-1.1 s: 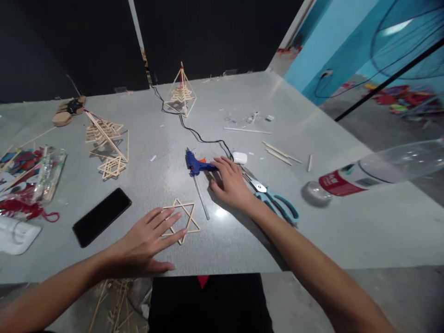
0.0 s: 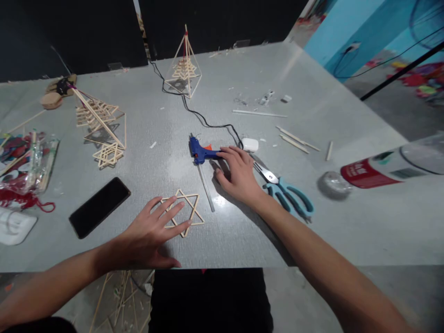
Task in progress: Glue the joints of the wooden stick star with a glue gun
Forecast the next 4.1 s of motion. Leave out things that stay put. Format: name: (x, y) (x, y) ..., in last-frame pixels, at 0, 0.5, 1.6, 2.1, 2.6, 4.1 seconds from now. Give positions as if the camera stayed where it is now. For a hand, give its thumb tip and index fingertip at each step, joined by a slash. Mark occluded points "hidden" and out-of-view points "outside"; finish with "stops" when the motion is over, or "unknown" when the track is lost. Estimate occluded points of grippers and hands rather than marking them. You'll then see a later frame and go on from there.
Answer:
blue hot glue gun: (200, 153) (200, 153) (200, 153) (200, 153) (199, 147) (249, 222)
left hand: (180, 267)/(189, 223) (180, 266)/(189, 224) (180, 260)/(190, 224) (179, 255)/(190, 223) (176, 252)/(189, 223) (191, 253)/(195, 222)
right hand: (219, 170)/(215, 155) (219, 170)/(215, 156) (219, 171)/(215, 156) (216, 168)/(206, 152) (201, 155)/(202, 143) (235, 206)/(233, 207)

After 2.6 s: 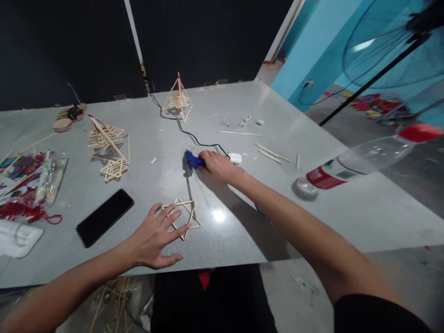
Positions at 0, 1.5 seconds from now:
blue hot glue gun: (195, 162) (226, 217)
left hand: (178, 256)/(189, 227) (192, 253)/(194, 226)
right hand: (197, 168)/(197, 158) (228, 209)/(227, 211)

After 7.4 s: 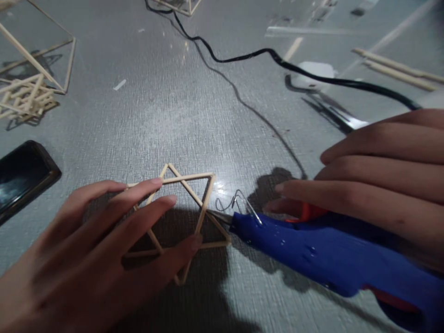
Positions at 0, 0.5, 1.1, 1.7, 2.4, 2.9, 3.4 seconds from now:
blue hot glue gun: (347, 255) (358, 256) (348, 259) (354, 222) (349, 253) (337, 236) (352, 241)
right hand: (299, 208)/(281, 200) (299, 209)/(283, 195) (323, 222)/(276, 198) (345, 203)/(295, 180) (336, 213)/(274, 197) (343, 233)/(278, 188) (357, 246)/(276, 184)

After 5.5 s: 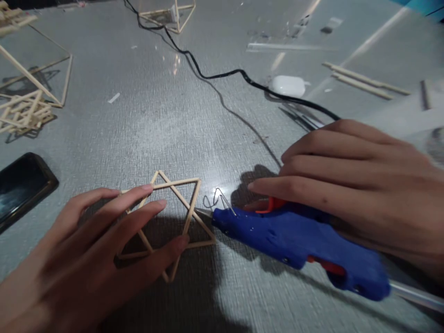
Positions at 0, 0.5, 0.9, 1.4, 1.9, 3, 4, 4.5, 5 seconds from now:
blue hot glue gun: (302, 239) (296, 217) (312, 236) (337, 265) (321, 290) (303, 295) (304, 294) (305, 292) (306, 291)
left hand: (156, 323)/(182, 243) (155, 315)/(179, 241) (156, 319)/(177, 241) (153, 309)/(179, 244) (152, 306)/(180, 242) (158, 311)/(178, 247) stops
right hand: (281, 197)/(254, 192) (292, 197)/(258, 182) unknown

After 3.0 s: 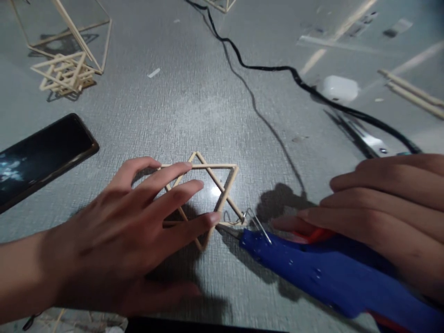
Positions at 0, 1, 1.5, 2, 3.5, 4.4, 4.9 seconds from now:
blue hot glue gun: (343, 276) (342, 275) (341, 275) (340, 274) (347, 285) stops
left hand: (191, 271)/(214, 220) (192, 272)/(215, 218) (192, 267)/(215, 217) (192, 270)/(214, 218) (189, 267)/(212, 220) (189, 248)/(212, 219) (187, 249)/(213, 219)
right hand: (311, 226)/(295, 225) (319, 218)/(298, 222) unknown

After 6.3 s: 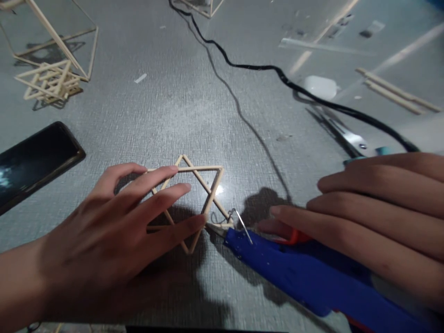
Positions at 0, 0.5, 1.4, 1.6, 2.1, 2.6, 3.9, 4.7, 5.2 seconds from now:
blue hot glue gun: (327, 279) (327, 283) (323, 278) (324, 277) (344, 262) (365, 277) (325, 268) (339, 270) (330, 276)
right hand: (293, 232)/(271, 221) (291, 237)/(269, 223) (295, 232)/(267, 223) (292, 228)/(268, 223) (342, 282)/(282, 214) (325, 226)/(290, 209) (319, 246)/(270, 214) (327, 242)/(275, 214) (321, 231)/(276, 221)

